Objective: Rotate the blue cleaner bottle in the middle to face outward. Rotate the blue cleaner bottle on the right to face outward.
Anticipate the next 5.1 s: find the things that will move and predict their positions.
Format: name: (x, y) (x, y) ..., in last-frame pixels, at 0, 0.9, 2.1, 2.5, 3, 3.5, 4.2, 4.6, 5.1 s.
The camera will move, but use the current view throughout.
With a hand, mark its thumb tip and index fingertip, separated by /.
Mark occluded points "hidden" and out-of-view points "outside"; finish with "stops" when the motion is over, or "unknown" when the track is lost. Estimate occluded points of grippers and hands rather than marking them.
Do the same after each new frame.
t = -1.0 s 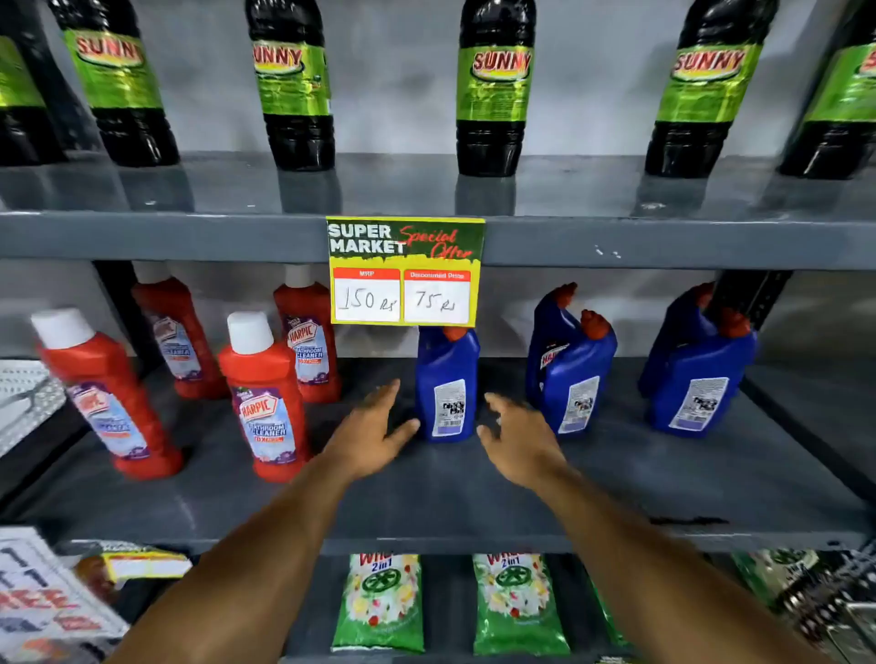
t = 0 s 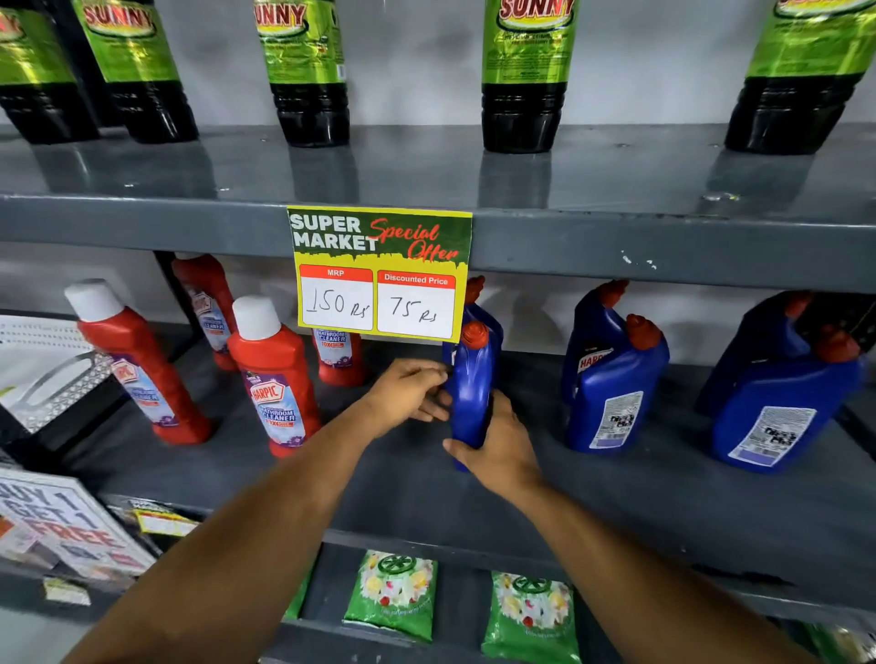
blue Harpic cleaner bottle: (471, 393) (478, 393) (462, 421) stops
blue Harpic cleaner bottle: (616, 390) (616, 390) (616, 390) (616, 390) (616, 390) (623, 392) (623, 406) stops
left hand: (442, 375)/(454, 376) (452, 405)/(458, 382) (412, 473)/(430, 428) (431, 517)/(427, 511) (597, 409)/(572, 375) (621, 378)/(612, 359) (603, 377)/(590, 351) (618, 383)/(611, 357) (601, 409)/(600, 396)
right hand: (444, 445)/(478, 395) (477, 445)/(486, 406) (471, 478)/(474, 442) (509, 474)/(508, 441) (641, 463)/(654, 413) (610, 452)/(630, 411) (607, 451)/(623, 416) (629, 449)/(624, 412) (626, 456)/(621, 418)

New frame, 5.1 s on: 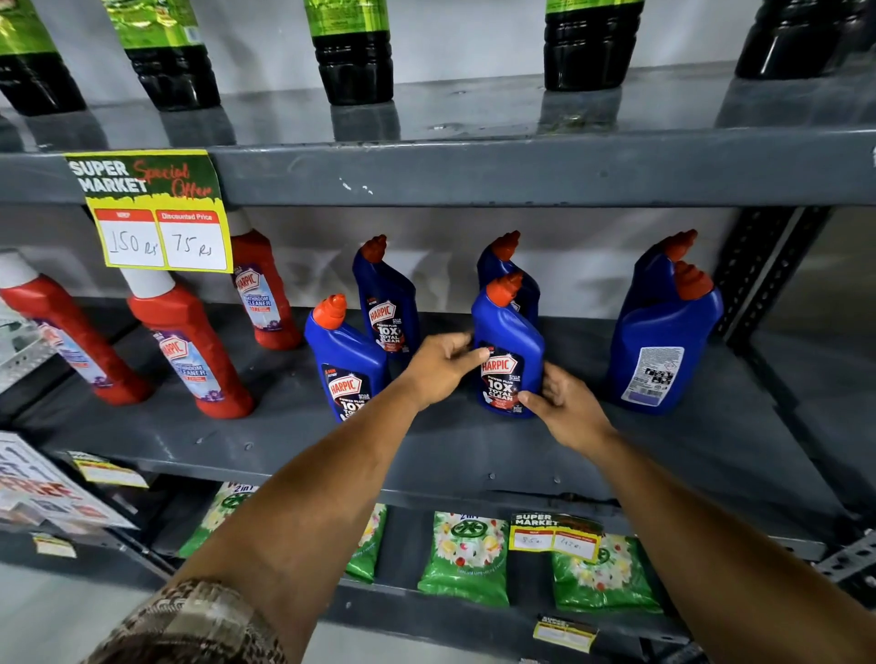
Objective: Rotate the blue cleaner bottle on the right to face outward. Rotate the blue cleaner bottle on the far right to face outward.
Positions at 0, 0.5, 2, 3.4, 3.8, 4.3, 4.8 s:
blue Harpic cleaner bottle: (506, 350) (498, 377) (500, 369) stops
blue Harpic cleaner bottle: (662, 342) (662, 342) (663, 345) (672, 355) (664, 352) (669, 374) (676, 393)
left hand: (486, 355)/(492, 344) (472, 383)/(482, 374) (648, 362)/(614, 321) (669, 329)/(656, 305) (659, 328)/(650, 310) (666, 354)/(658, 334) (670, 375)/(656, 350)
right hand: (518, 400)/(519, 366) (512, 426)/(517, 386) (657, 377)/(685, 352) (658, 396)/(681, 360) (675, 396)/(681, 363) (689, 413)/(689, 379) (695, 435)/(694, 394)

